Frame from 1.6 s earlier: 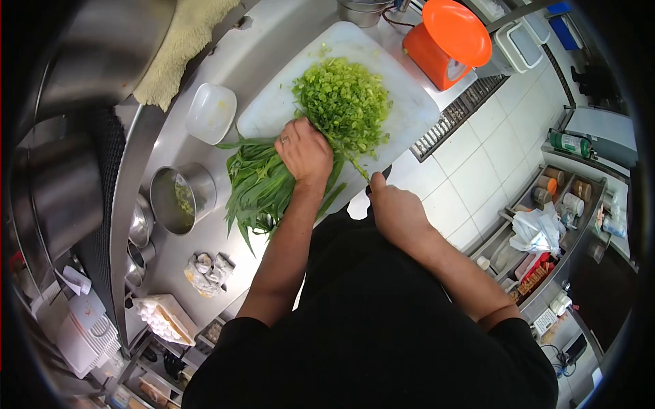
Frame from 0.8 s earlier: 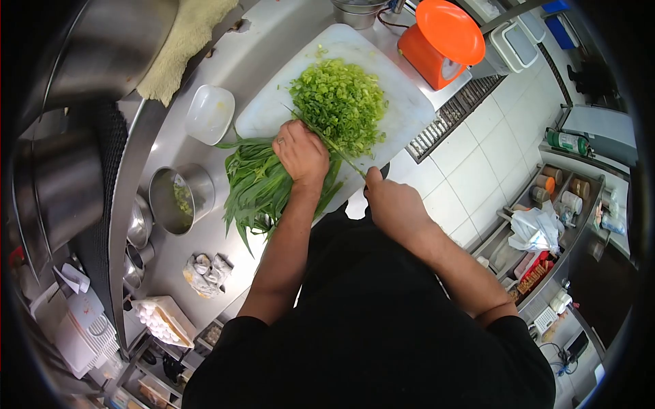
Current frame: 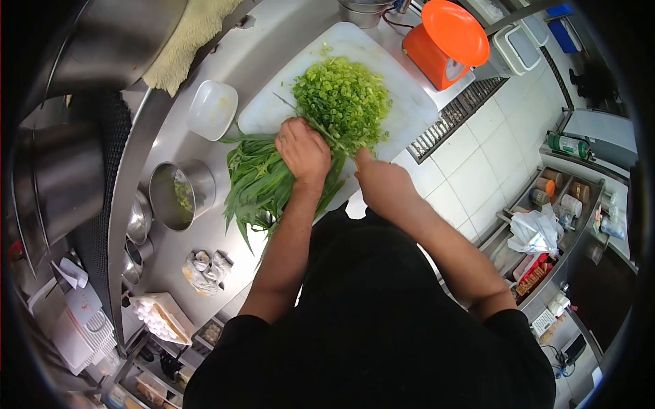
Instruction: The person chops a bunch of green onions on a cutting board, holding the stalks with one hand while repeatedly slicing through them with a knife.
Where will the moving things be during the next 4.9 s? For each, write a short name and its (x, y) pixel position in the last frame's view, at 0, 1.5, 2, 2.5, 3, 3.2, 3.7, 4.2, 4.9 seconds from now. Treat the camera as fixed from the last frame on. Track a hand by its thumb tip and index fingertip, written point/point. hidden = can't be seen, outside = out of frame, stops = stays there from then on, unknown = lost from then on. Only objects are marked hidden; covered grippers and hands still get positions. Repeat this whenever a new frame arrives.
kitchen knife with yellow handle: (325, 134) (323, 120) (324, 120) (323, 120) stops
left hand: (308, 129)/(305, 124) (313, 113)/(306, 108) (314, 114)/(305, 107) (332, 209)/(326, 202) (267, 179)/(269, 172) (262, 161)/(268, 152) (299, 118)/(282, 111) (317, 133)/(298, 120) (315, 133)/(304, 120)
right hand: (363, 177)/(367, 167) (341, 169)/(356, 149) (339, 167)/(355, 147) (339, 166)/(356, 147) (340, 166)/(356, 146) (341, 166)/(356, 146) (340, 167)/(356, 147) (339, 165)/(355, 145) (337, 162)/(352, 144)

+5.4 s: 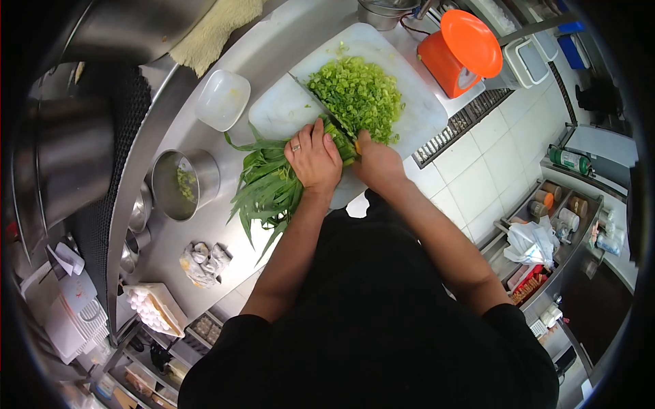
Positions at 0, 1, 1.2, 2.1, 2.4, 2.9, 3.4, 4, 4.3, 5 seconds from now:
kitchen knife with yellow handle: (332, 118) (348, 133) (358, 151) (346, 134) (364, 163) (337, 132) (360, 160) (338, 129) (355, 153) (334, 128)
right hand: (357, 159)/(366, 144) (379, 178)/(387, 171) (388, 195)/(395, 189) (383, 173)/(386, 167) (392, 205)/(400, 199) (373, 167)/(371, 156) (399, 206)/(399, 197) (374, 164)/(374, 154) (394, 197)/(394, 187) (371, 162)/(369, 152)

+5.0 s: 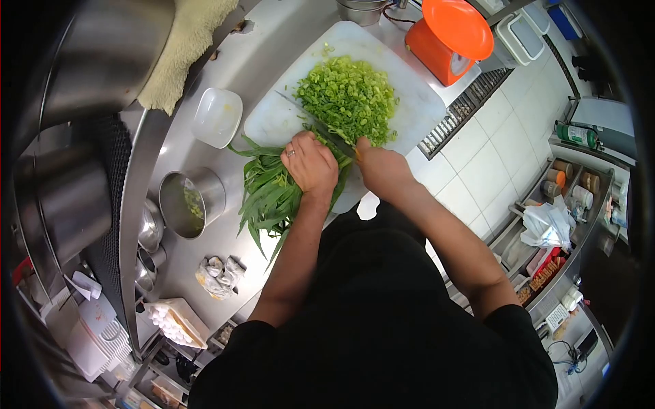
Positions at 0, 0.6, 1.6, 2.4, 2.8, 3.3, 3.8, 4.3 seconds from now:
kitchen knife with yellow handle: (329, 133) (347, 160) (344, 160) (324, 131) (323, 133) (324, 128) (318, 122) (328, 137)
left hand: (316, 142)/(311, 133) (316, 141)/(313, 134) (316, 142)/(313, 135) (319, 133)/(312, 127) (316, 132)/(305, 124) (325, 156)/(308, 140) (321, 153)/(308, 135) (318, 147)/(309, 136)
right hand: (370, 163)/(366, 153) (386, 198)/(386, 191) (377, 194)/(379, 185) (349, 175)/(360, 154) (345, 179)/(359, 154) (350, 171)/(356, 153) (348, 167)/(353, 147) (360, 171)/(366, 160)

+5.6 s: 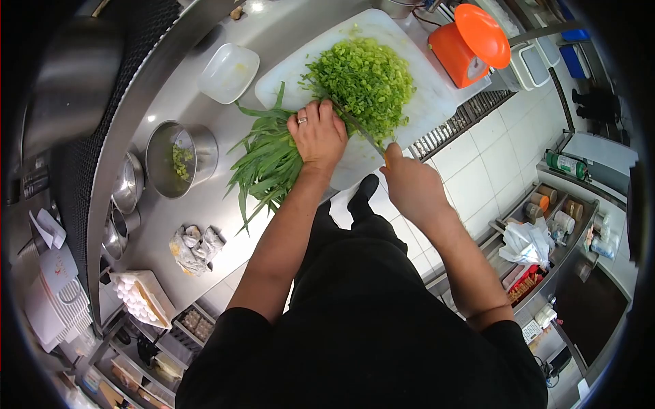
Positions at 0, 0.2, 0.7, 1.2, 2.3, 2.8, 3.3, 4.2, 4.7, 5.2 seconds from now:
kitchen knife with yellow handle: (363, 133) (356, 126) (355, 119) (343, 119) (341, 115) (356, 141) (341, 115) (346, 107) (339, 103) (346, 111)
bunch of green onions: (283, 152) (282, 151) (282, 152) (282, 150) (282, 152) (280, 151) (282, 151) (298, 145) (287, 155) (284, 157)
left hand: (334, 115)/(329, 101) (333, 116)/(329, 102) (332, 115)/(327, 103) (331, 114)/(328, 105) (328, 116)/(325, 108) (328, 116)/(325, 107) (330, 115)/(327, 107) (329, 92)/(313, 81) (330, 111)/(316, 99) (330, 115)/(322, 101)
right hand: (386, 172)/(397, 163) (378, 167)/(387, 160) (379, 158)/(390, 149) (362, 152)/(371, 146) (364, 147)/(371, 139) (379, 182)/(385, 173) (363, 151)/(374, 142) (352, 153)/(373, 137) (343, 148)/(366, 133) (367, 152)/(380, 145)

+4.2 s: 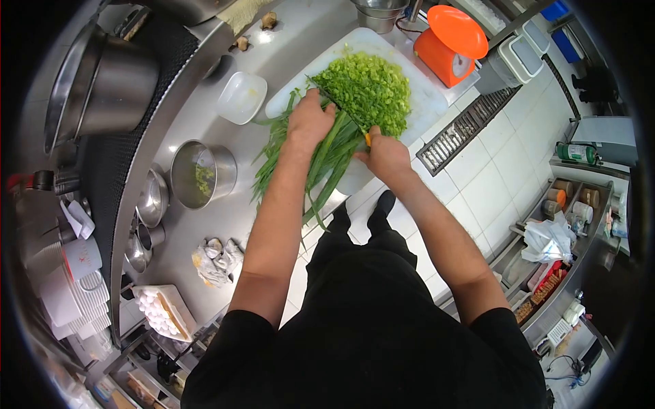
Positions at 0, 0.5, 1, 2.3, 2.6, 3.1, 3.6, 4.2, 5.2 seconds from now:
kitchen knife with yellow handle: (348, 116) (341, 113) (346, 117) (366, 138) (358, 136) (353, 126) (349, 131) (364, 145) (359, 147)
bunch of green onions: (309, 153) (299, 163) stops
left hand: (331, 104)/(317, 96) (334, 120)/(321, 111) (334, 124)/(326, 113) (336, 124)/(331, 116) (335, 124)/(332, 116) (334, 125)/(330, 117) stops
right hand: (358, 157)/(375, 140) (350, 153)/(368, 137) (369, 152)/(380, 144) (387, 171)/(396, 165) (380, 166)/(388, 160) (381, 159)/(390, 150) (369, 156)/(374, 151) (387, 179)/(395, 171) (383, 184)/(391, 176)

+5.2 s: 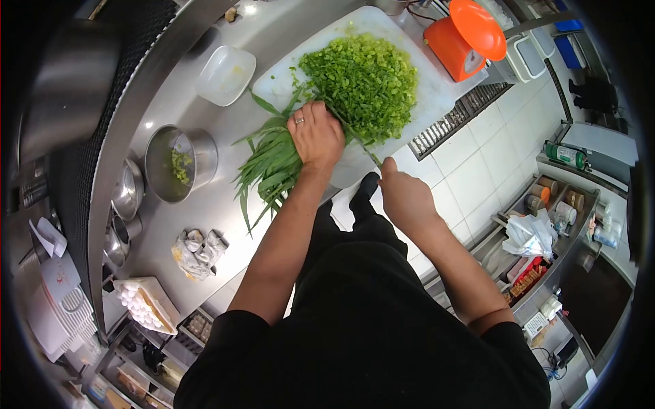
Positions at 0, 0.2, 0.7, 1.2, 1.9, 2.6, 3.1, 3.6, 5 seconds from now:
kitchen knife with yellow handle: (358, 140) (343, 126) (356, 140) (340, 125) (339, 109) (334, 101) (332, 99) (347, 123) (354, 138)
left hand: (328, 115)/(323, 105) (328, 116)/(324, 106) (324, 117)/(320, 107) (326, 115)/(323, 107) (332, 103)/(325, 93) (322, 108)/(311, 100) (330, 122)/(319, 107) stops
right hand: (382, 183)/(391, 175) (361, 155)/(368, 149) (381, 183)/(391, 174) (355, 153)/(362, 147) (354, 153)/(367, 137) (343, 151)/(363, 134) (348, 145)/(360, 132) (370, 165)/(383, 155) (375, 177)/(382, 172)

